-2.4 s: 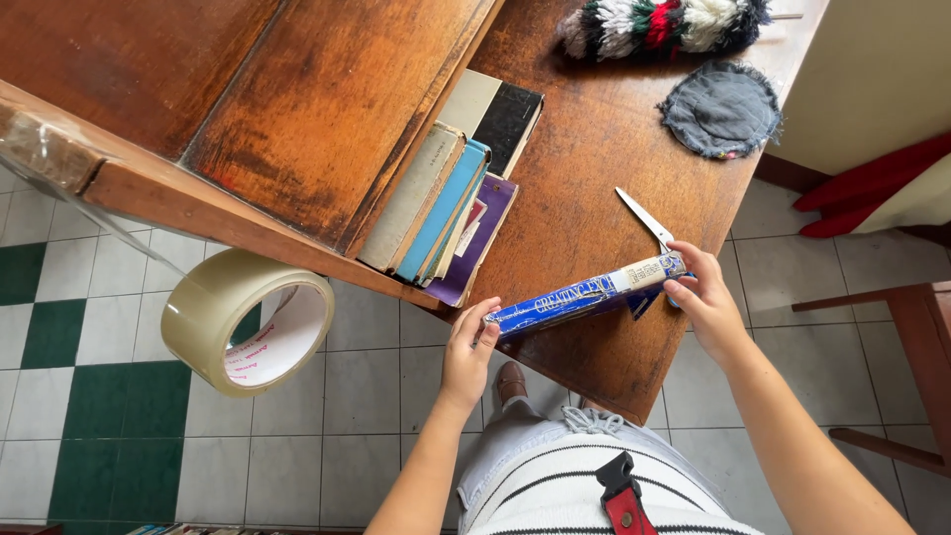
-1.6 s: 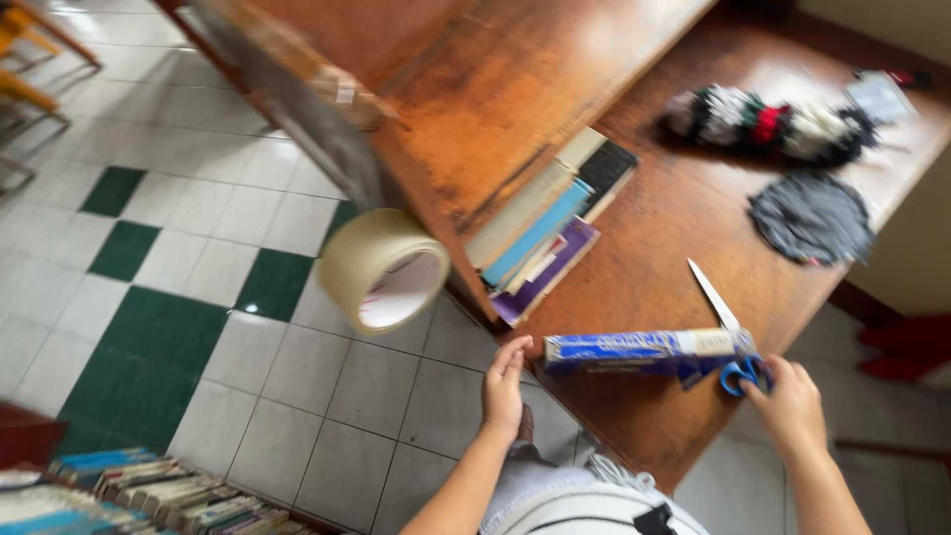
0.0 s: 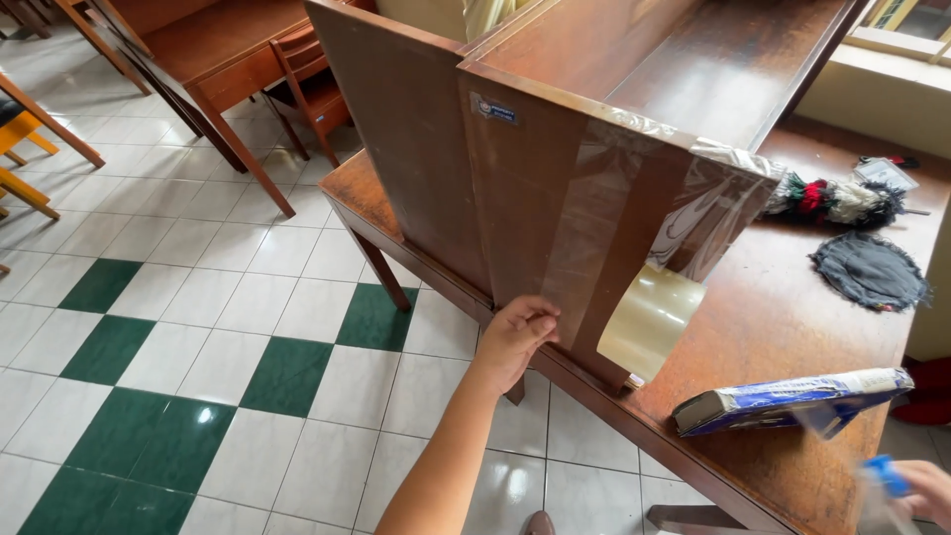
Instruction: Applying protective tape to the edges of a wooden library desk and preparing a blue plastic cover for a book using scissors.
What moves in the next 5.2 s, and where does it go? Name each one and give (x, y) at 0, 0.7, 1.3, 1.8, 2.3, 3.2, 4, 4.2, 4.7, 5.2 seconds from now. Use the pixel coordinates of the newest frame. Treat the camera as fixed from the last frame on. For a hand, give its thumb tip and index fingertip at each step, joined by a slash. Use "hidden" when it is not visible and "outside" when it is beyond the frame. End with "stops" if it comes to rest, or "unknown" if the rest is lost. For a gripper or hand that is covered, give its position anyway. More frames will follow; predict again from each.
worn blue book: (792, 401) (792, 401) (792, 401) (792, 401) (792, 401) (792, 401) (818, 391) stops
blue-handled scissors: (865, 468) (692, 418) (664, 398) (682, 441) (755, 403) (844, 356) stops
piece of clear tape: (562, 321) (536, 324) (541, 333) (538, 393) (624, 468) (897, 479) (876, 406) (862, 397) (859, 397) (845, 395)
left hand: (554, 320)/(554, 310) (537, 338)/(516, 311) (541, 343)/(516, 315) (548, 405)/(538, 379) (639, 479)/(642, 459) (886, 478)/(889, 438) (883, 390)/(861, 380) (861, 380)/(852, 379) (870, 371)/(862, 370) (837, 373)/(830, 375)
right hand: (884, 510)/(853, 469) (713, 481)/(755, 465) (686, 455)/(699, 443) (731, 498)/(745, 485) unknown

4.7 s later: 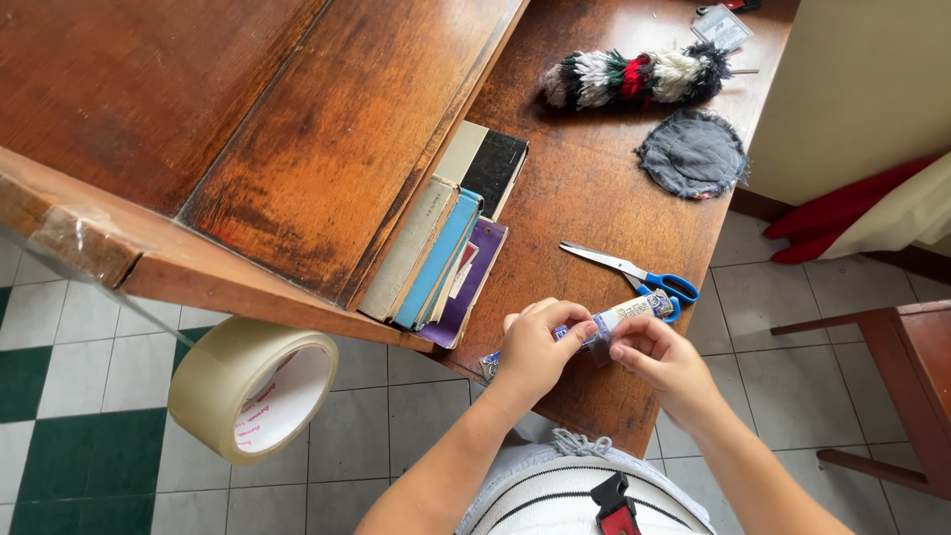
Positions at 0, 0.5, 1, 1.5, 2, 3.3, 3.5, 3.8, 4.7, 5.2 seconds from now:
piece of clear tape: (599, 345) (597, 338) (588, 337) (590, 338) (587, 337) (586, 340) (585, 341) (588, 340) (580, 333) (579, 333)
left hand: (594, 324)/(591, 322) (583, 320)/(578, 323) (572, 321)/(569, 328) (572, 322)/(570, 328) (573, 320)/(569, 325) (572, 327)/(578, 328) (583, 346)/(579, 323) (577, 352)/(578, 324) (573, 352)/(568, 332) (571, 353)/(567, 333)
right hand: (610, 349)/(612, 327) (606, 343)/(636, 346) (598, 342)/(631, 346) (596, 346)/(628, 345) (595, 345)/(626, 347) (597, 346)/(624, 348) (596, 345)/(622, 351) (596, 346)/(621, 356) (598, 374)/(576, 329) (600, 381)/(575, 331)

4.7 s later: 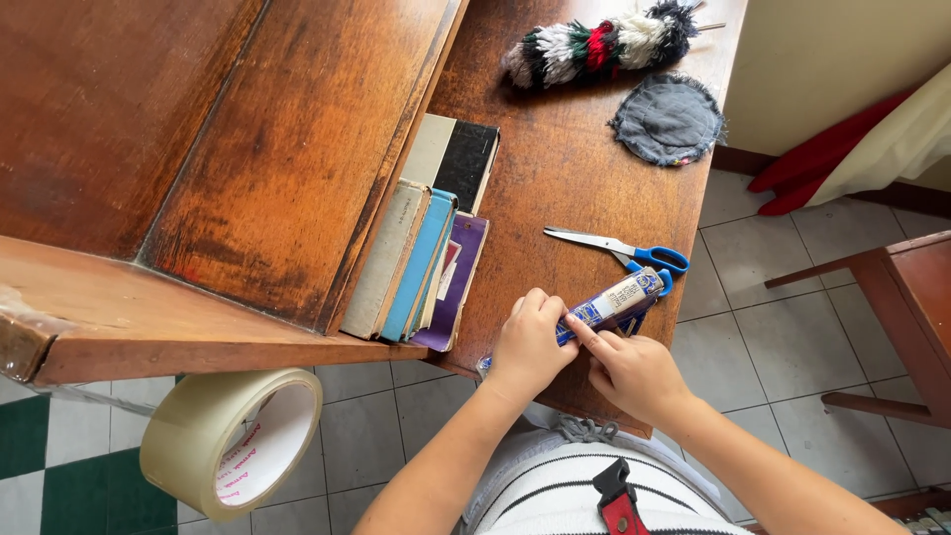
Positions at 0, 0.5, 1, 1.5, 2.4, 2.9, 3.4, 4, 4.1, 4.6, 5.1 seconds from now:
worn blue book: (580, 320) (580, 318) (576, 317) (575, 322) (573, 312) (572, 323) (559, 329) stops
blue-handled scissors: (624, 250) (624, 250) (624, 250) (624, 250) (627, 240) (673, 249) (705, 245) (571, 426) (498, 502) outside outside
piece of clear tape: hidden hidden hidden hidden hidden hidden hidden (222, 342) (209, 355) (137, 420) (108, 487)
left hand: (569, 340)/(561, 321) (567, 341)/(560, 323) (571, 344)/(559, 320) (574, 348)/(560, 322) (580, 347)/(561, 300) (533, 401)/(532, 382) (256, 433)/(258, 414) (204, 349)/(221, 323) (197, 357)/(203, 339) (134, 454)/(122, 419) (85, 503)/(18, 445)
right hand: (596, 359)/(569, 317) (599, 366)/(568, 319) (609, 353)/(579, 306) (625, 351)/(590, 311) (660, 279)/(670, 263) (705, 284)/(697, 287) (723, 237)/(705, 232) (590, 436)/(601, 463) outside/(529, 493) outside outside

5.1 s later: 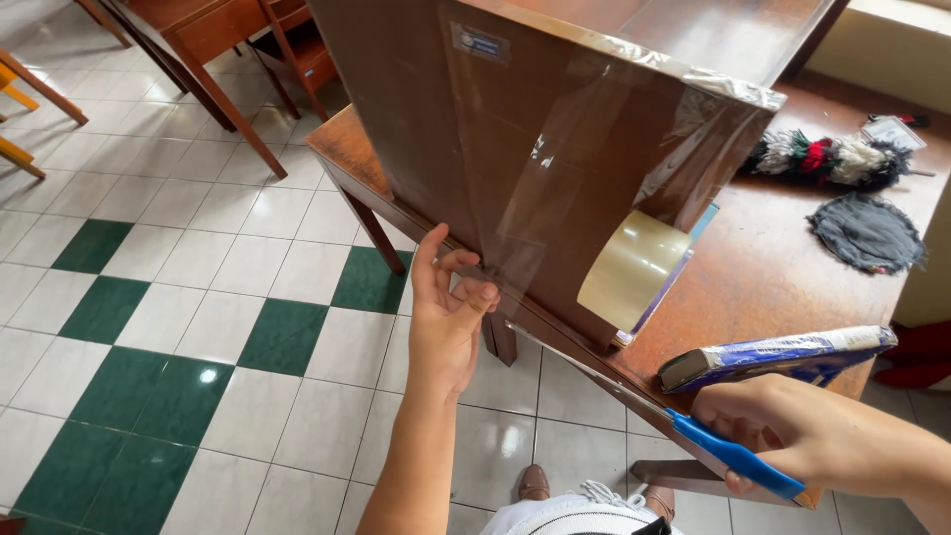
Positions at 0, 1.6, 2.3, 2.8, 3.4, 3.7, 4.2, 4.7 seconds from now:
worn blue book: (779, 358) (779, 358) (779, 358) (779, 358) (806, 356) (819, 355) (708, 364) (702, 361)
blue-handled scissors: (664, 415) outside (839, 322) (926, 311) stops
piece of clear tape: (498, 287) (621, 417) (864, 428) (910, 416) (901, 332) outside (933, 356) (886, 346)
left hand: (491, 287)/(443, 230) (627, 414)/(633, 398) (858, 421)/(862, 401) (940, 390)/(948, 378) (908, 312)/(909, 299) (888, 321)/(895, 309) (865, 347)/(876, 344) (876, 326)/(889, 325)
right hand: (705, 481)/(727, 457) outside (870, 372)/(854, 364) (889, 419)/(882, 418) (912, 345)/(914, 341) outside (938, 369)/(939, 368) (907, 362)/(904, 359)

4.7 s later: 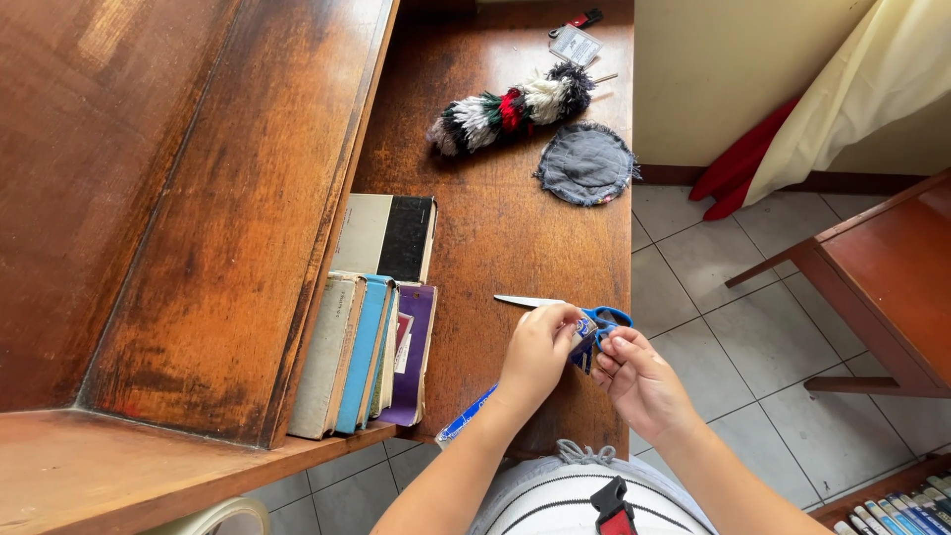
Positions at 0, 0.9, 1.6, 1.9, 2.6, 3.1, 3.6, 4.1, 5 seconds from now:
worn blue book: (478, 409) (568, 346) (567, 348) (567, 349) (566, 348) (567, 347) (560, 358) (547, 376) (540, 397)
left hand: (574, 325)/(582, 319) (575, 303)/(579, 303) (574, 304)/(575, 305) (574, 307)/(575, 307) (578, 305)/(579, 306) (574, 305)/(572, 305) (574, 307)/(576, 306) (574, 307)/(578, 305) (583, 306)/(584, 301)
right hand: (617, 340)/(615, 335) (593, 328)/(612, 325) (588, 329)/(610, 328) (590, 331)/(610, 331) (586, 329)/(607, 327) (586, 326)/(606, 325) (590, 329)/(607, 327) (588, 332)/(598, 327) (587, 341)/(570, 308)

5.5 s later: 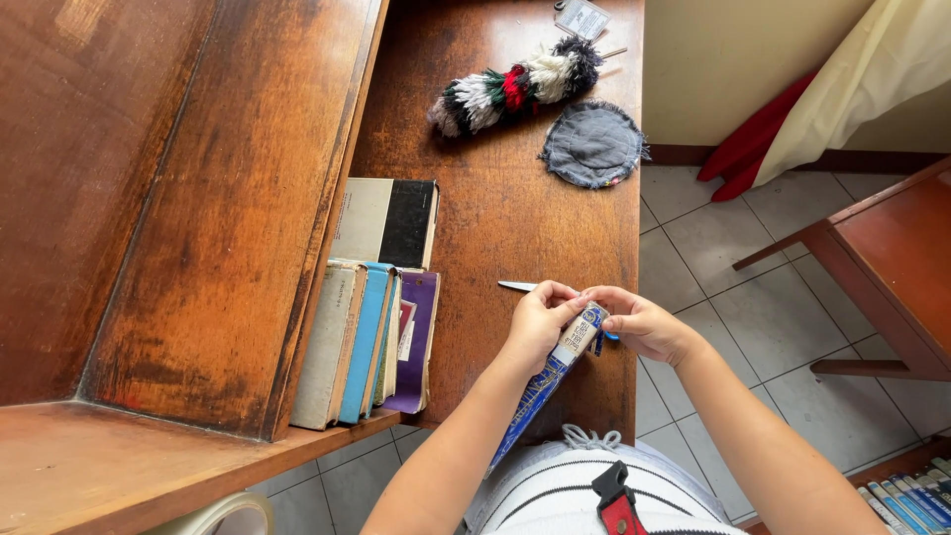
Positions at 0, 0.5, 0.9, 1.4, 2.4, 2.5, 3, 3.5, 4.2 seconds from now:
worn blue book: (544, 385) (546, 385) (543, 383) (549, 369) (520, 341) (536, 337) (547, 352) (520, 358) (529, 353)
blue-handled scissors: (523, 287) (523, 287) (523, 287) (523, 287) (597, 256) stops
left hand: (590, 297)/(583, 293) (600, 301)/(579, 305) (588, 302)/(577, 301) (592, 315)/(571, 291) (481, 261)/(480, 259) (469, 272)/(470, 273) (519, 297)/(512, 270) (448, 283)/(457, 277) (416, 340)/(425, 329)
right hand: (595, 328)/(583, 297) (599, 331)/(585, 302) (597, 328)/(582, 292) (585, 315)/(572, 283) (591, 323)/(583, 308) (587, 333)/(582, 311) (587, 354)/(586, 326) (525, 425)/(502, 377) (530, 475)/(507, 414)

